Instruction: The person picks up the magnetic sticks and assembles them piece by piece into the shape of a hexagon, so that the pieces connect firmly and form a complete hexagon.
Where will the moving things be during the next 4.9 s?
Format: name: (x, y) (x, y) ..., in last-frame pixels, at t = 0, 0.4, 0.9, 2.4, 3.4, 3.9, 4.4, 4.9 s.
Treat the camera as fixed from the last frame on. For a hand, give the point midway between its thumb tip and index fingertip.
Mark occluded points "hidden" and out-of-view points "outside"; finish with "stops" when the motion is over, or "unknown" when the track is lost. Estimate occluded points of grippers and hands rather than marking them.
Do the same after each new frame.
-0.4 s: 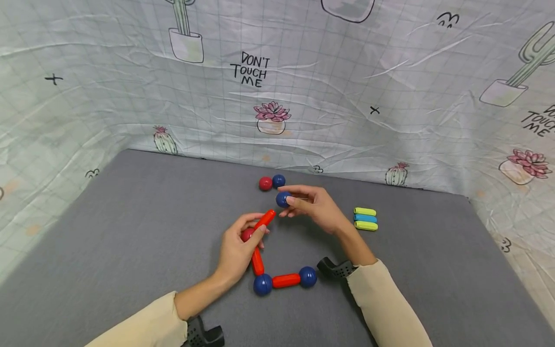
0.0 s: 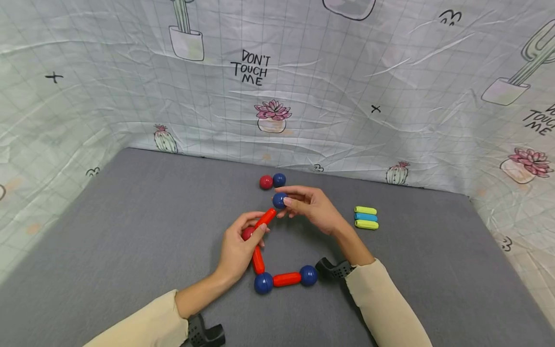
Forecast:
chain of red magnetic sticks and balls: (258, 260) (258, 261) (258, 265) (255, 276) stops
dark blue magnetic ball: (280, 200) (278, 203) (276, 207) (265, 214) stops
right hand: (279, 197) (277, 200) (276, 205) (311, 203) (371, 229) (373, 229) (371, 232) (368, 230)

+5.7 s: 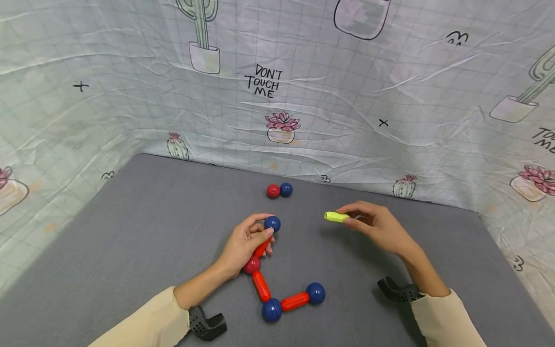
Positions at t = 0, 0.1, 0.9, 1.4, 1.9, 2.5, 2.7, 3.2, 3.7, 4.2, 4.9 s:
chain of red magnetic sticks and balls: (261, 286) (261, 286) (261, 286) (261, 286) (262, 291) (262, 293) (262, 296) (255, 307) stops
dark blue magnetic ball: (272, 225) (272, 224) (271, 224) (271, 224) (267, 226) (264, 227) (261, 228) (253, 236) stops
yellow-green magnetic stick: (336, 217) (329, 215) (295, 214) (291, 219) (285, 218) (282, 219) (280, 220) (272, 226) stops
right hand: (341, 218) (334, 217) (297, 213) (294, 217) (290, 214) (287, 214) (285, 215) (276, 222) (277, 223) (289, 203) (284, 196)

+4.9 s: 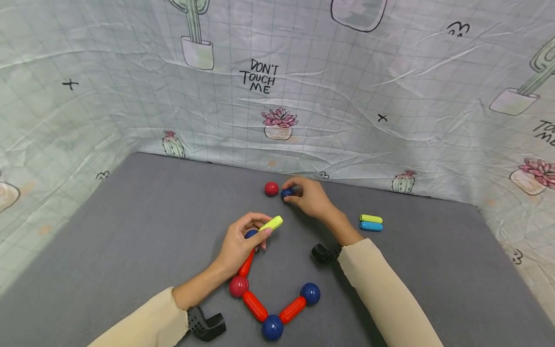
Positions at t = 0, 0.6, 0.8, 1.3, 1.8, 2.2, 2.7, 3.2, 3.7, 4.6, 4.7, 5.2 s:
chain of red magnetic sticks and balls: (255, 307) (255, 307) (254, 307) (254, 307) (256, 307) (256, 306) (256, 306) (257, 314) (259, 319) stops
dark blue magnetic ball: (251, 234) (252, 235) (252, 235) (251, 234) (252, 235) (253, 235) (254, 234) (252, 240) (254, 255) stops
dark blue magnetic ball: (287, 195) (299, 211) (304, 215) (306, 216) (301, 207) (296, 212) (291, 216) (286, 219) (280, 220) stops
right hand: (282, 194) (293, 213) (298, 216) (299, 217) (298, 210) (291, 215) (286, 219) (281, 223) (279, 225) (341, 220) (351, 222) (375, 225)

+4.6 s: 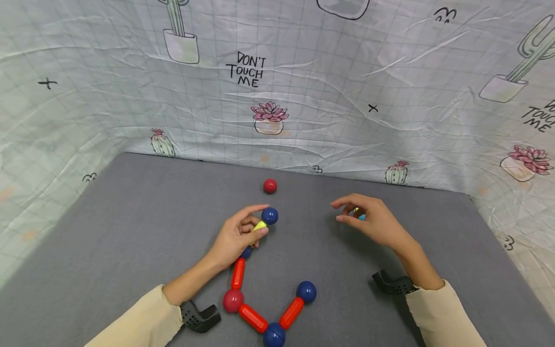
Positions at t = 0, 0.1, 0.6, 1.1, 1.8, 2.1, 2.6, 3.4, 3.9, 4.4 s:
light blue magnetic stick: (362, 217) (362, 217) (365, 217) (365, 218) (366, 220) (365, 221) (363, 226) (324, 220) (302, 224) (295, 223)
right hand: (334, 214) (344, 215) (368, 218) (368, 221) (368, 223) (367, 224) (362, 228) (323, 224) (299, 228) (292, 228)

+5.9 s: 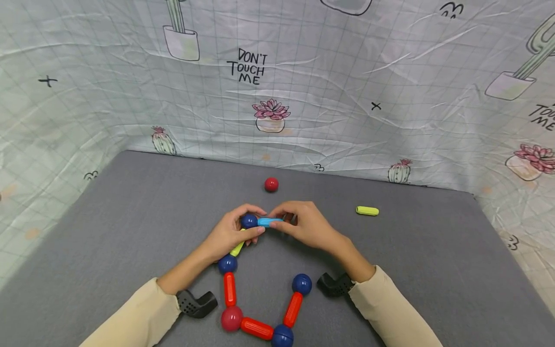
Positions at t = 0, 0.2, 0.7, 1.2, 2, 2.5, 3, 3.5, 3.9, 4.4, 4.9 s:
red magnetic ball: (271, 184) (271, 184) (271, 184) (270, 184) (280, 199) (290, 202) (293, 215) (290, 222) (289, 224) stops
right hand: (267, 223) (267, 223) (276, 205) (271, 189) (272, 201) (283, 205) (285, 219) (281, 226) (279, 229) stops

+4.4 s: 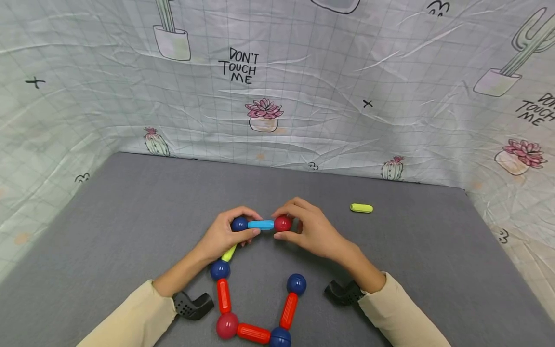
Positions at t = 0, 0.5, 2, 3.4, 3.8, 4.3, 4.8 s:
yellow-green magnetic stick: (362, 207) (362, 207) (360, 207) (333, 216) (309, 231) (295, 241) (289, 248)
right hand: (273, 229) (272, 229) (347, 205) (332, 216) (308, 233) (294, 243) (289, 250)

